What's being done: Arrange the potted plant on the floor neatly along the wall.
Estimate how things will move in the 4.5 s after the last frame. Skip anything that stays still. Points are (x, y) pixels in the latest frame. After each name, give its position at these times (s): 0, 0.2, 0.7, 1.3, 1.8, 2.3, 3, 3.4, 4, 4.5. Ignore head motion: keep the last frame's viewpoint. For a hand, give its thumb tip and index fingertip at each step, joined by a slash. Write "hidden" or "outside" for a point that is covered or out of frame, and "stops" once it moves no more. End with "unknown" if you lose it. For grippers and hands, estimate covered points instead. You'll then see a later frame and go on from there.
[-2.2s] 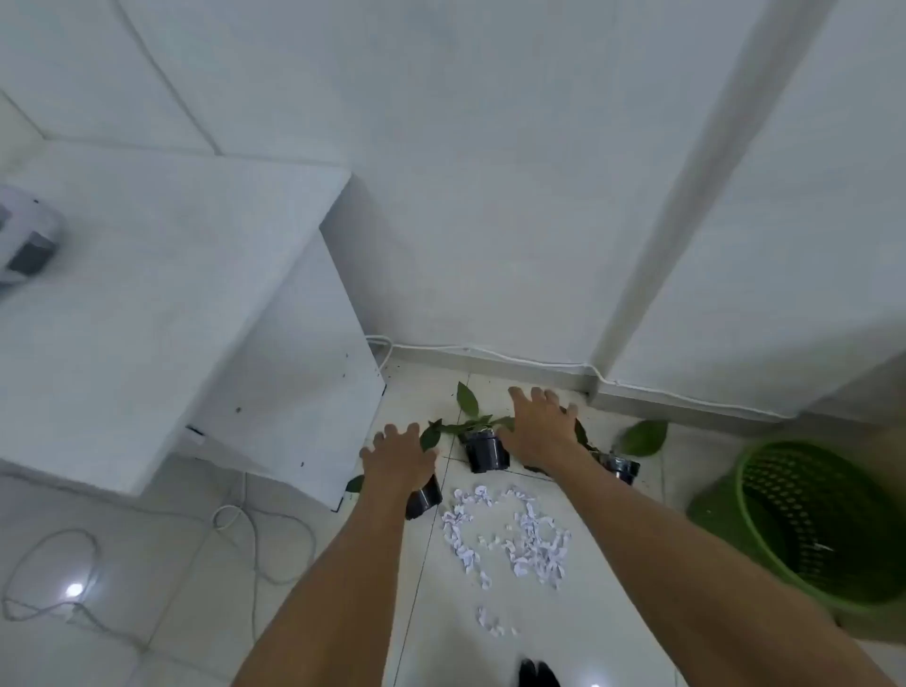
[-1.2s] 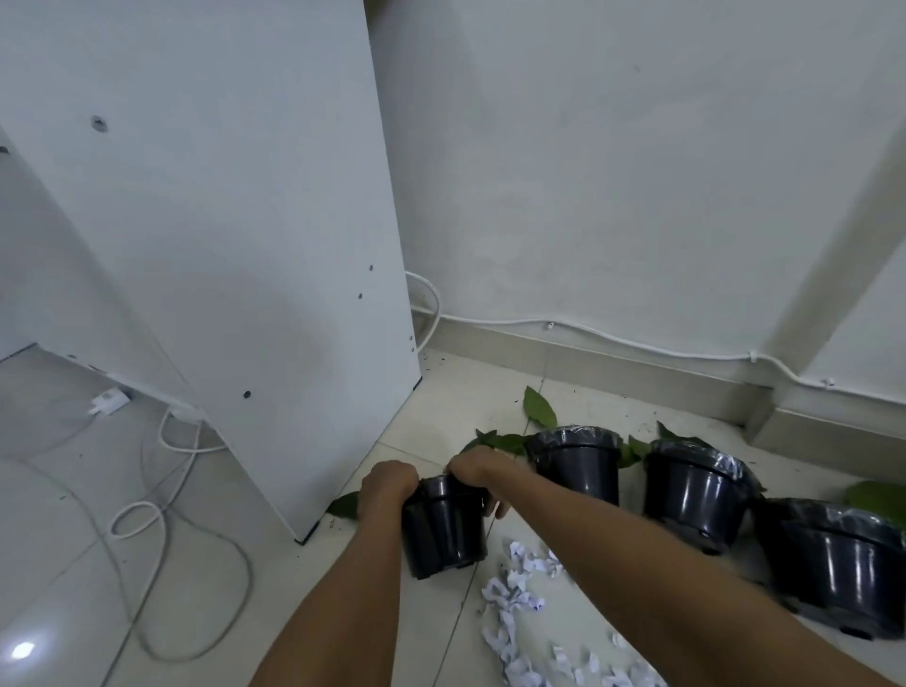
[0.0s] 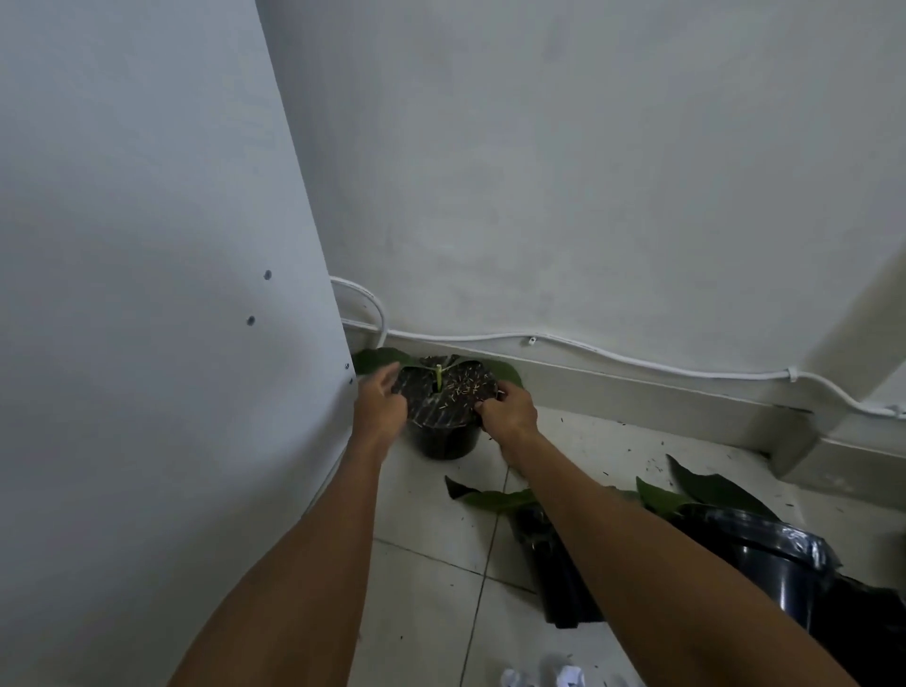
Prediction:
black pot with soil: (561, 564) (561, 564) (561, 564) (606, 589) (586, 498) (549, 487) (511, 494) (511, 496) (515, 496) (563, 452)
green leafy cutting: (507, 499) (507, 499) (507, 499) (507, 499) (507, 499) (507, 499) (567, 455) (558, 449) (581, 448) (597, 294)
left hand: (400, 403)/(398, 363) (401, 409)/(395, 364) (443, 408)/(394, 361) (567, 533)/(558, 538) (531, 497)/(541, 473) (487, 486)/(491, 459) (451, 488)/(464, 462) (448, 489)/(460, 463) (454, 497)/(465, 472) (517, 463)/(513, 439)
right hand: (482, 408)/(491, 385) (485, 407)/(492, 383) (553, 409)/(555, 395) (648, 512)/(664, 525) (645, 487)/(660, 495) (640, 454)/(648, 464) (570, 476)/(552, 454) (554, 479)/(549, 461) (582, 454)/(575, 450) (601, 339)/(620, 317)

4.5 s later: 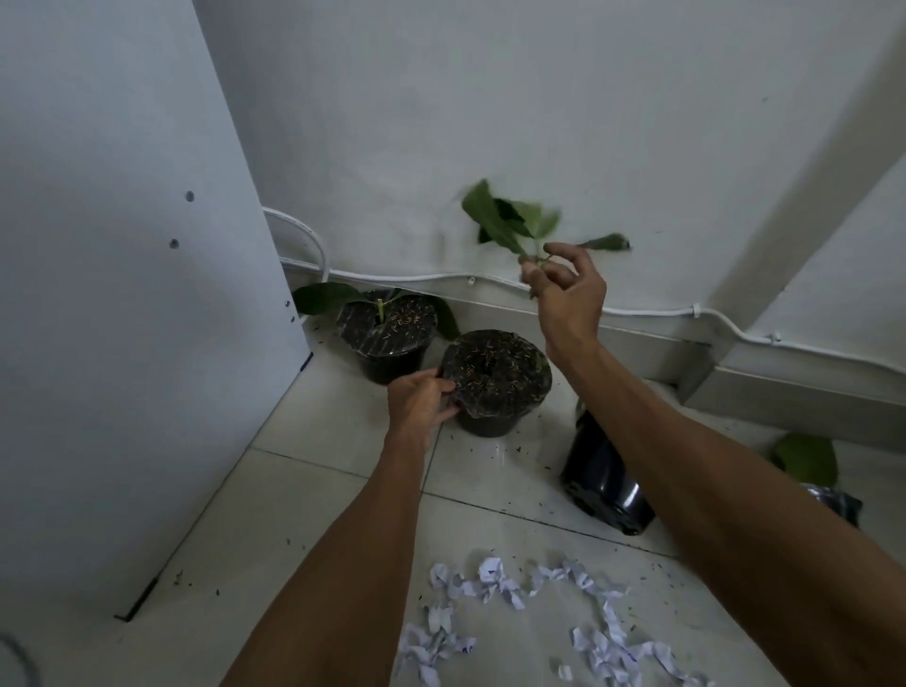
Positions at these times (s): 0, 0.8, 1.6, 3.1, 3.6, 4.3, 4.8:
black pot with soil: (494, 381) (488, 368) (494, 370) (507, 367) stops
black pot with small seedling: (613, 472) (613, 472) (613, 472) (634, 406) (616, 388) stops
black pot with thick-stemmed plant: (832, 507) (832, 507) (832, 507) (832, 507) (832, 507) (838, 579) (817, 455)
green leafy cutting: (527, 231) (490, 299) (470, 322) stops
left hand: (452, 391)/(449, 370) (460, 371)/(450, 356) (458, 359)/(454, 357) (596, 408)/(584, 387) (590, 410)/(563, 377) (738, 509)/(749, 527) (737, 450)/(740, 418)
right hand: (527, 273)/(545, 253) (510, 338)/(508, 343) (471, 363)/(493, 331) (661, 400)/(677, 412) (656, 397)/(667, 388) (822, 488)/(836, 503) (847, 466)/(840, 468)

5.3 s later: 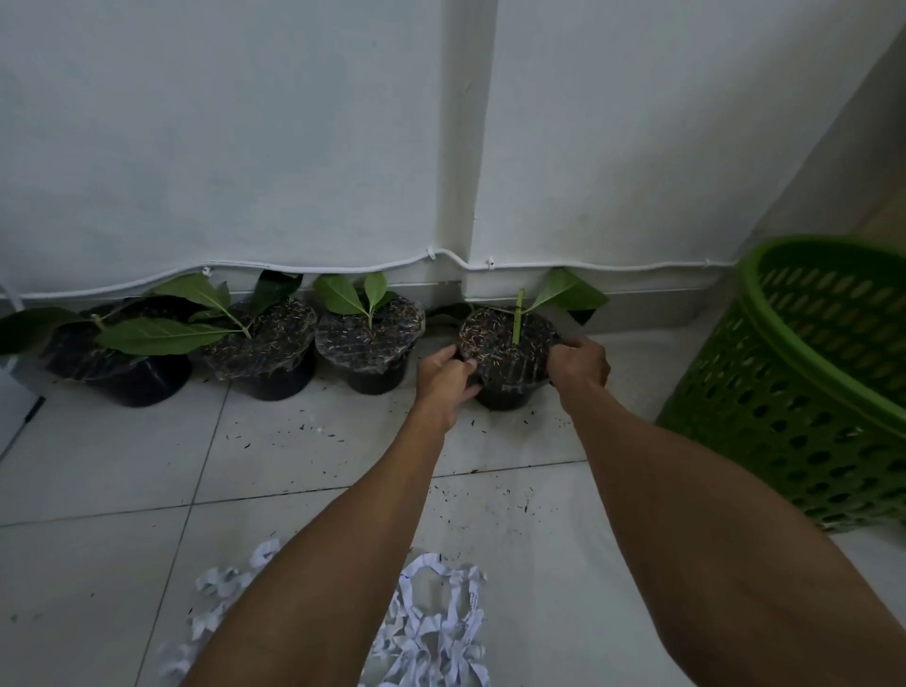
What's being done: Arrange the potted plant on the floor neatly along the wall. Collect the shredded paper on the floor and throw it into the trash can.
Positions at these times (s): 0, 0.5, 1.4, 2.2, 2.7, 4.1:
white shredded paper: (418, 620) (418, 620) (418, 620) (398, 597) (391, 571) (406, 594)
left hand: (473, 369)/(462, 349) (481, 365)/(466, 351) (281, 636)/(266, 497) (339, 593)/(325, 539) (307, 550)/(306, 549) (872, 335)/outside
right hand: (561, 356)/(560, 339) (567, 361)/(565, 352) (375, 577)/(414, 483) (321, 630)/(322, 525) (338, 553)/(345, 543) outside

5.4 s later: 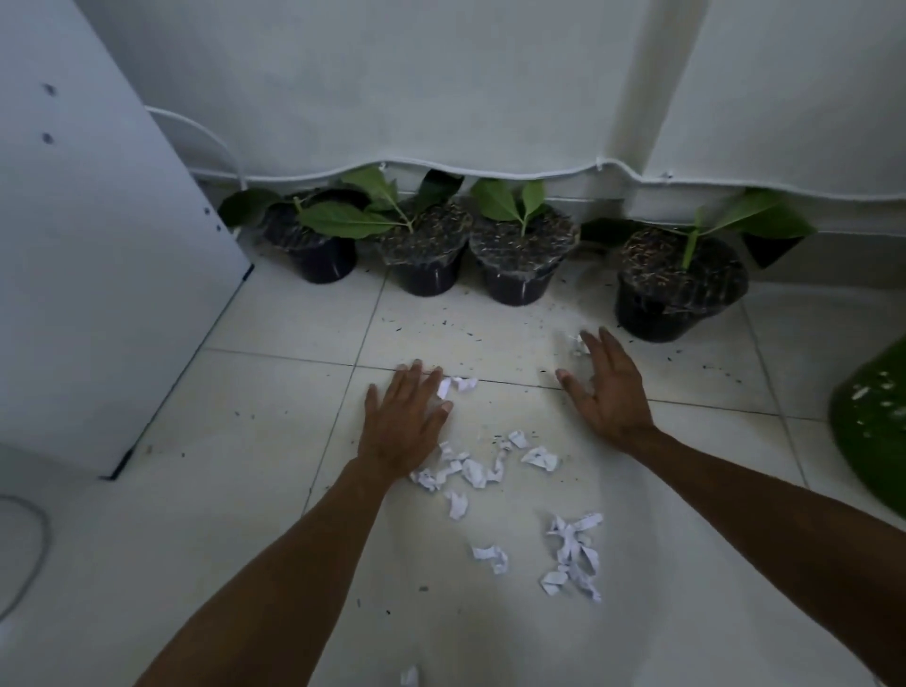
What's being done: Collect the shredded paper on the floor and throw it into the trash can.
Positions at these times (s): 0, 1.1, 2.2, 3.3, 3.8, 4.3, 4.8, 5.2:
white shredded paper: (512, 489) (512, 489) (512, 490) (547, 509) (503, 501) (501, 497) (463, 478) (464, 453)
left hand: (443, 403)/(435, 368) (373, 546)/(353, 481) (504, 651)/(470, 491) (505, 528)/(511, 494) (465, 520)/(468, 491) (456, 510)/(457, 519) (448, 510)/(441, 508) (487, 477)/(450, 473)
right hand: (563, 372)/(586, 337) outside (493, 587)/(535, 472) (546, 600)/(563, 498) (537, 533)/(549, 532) (577, 524)/(579, 521) (592, 526)/(575, 501) (571, 533)/(587, 534)

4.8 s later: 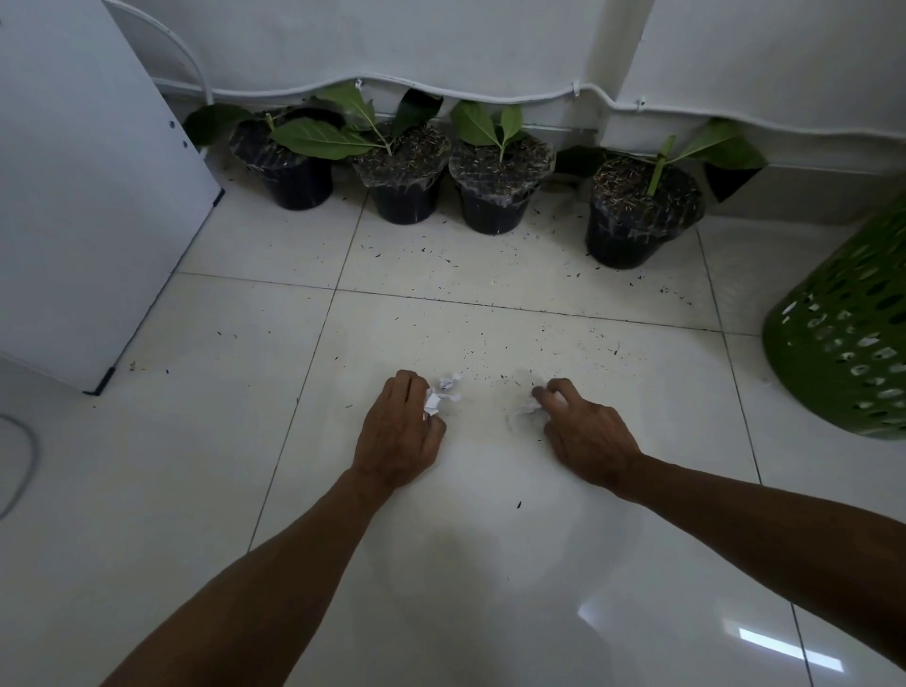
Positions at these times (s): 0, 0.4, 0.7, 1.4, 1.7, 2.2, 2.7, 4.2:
white shredded paper: (440, 397) (442, 374) (454, 364) (609, 191) outside outside stops
left hand: (429, 411)/(423, 410) (465, 383)/(430, 382) (442, 383)/(433, 381) (611, 203)/(596, 212) outside outside (805, 142)/(817, 95) outside
right hand: (556, 423)/(542, 403) (538, 428)/(551, 430) (554, 431)/(568, 434) (796, 256)/(806, 282) outside outside outside outside

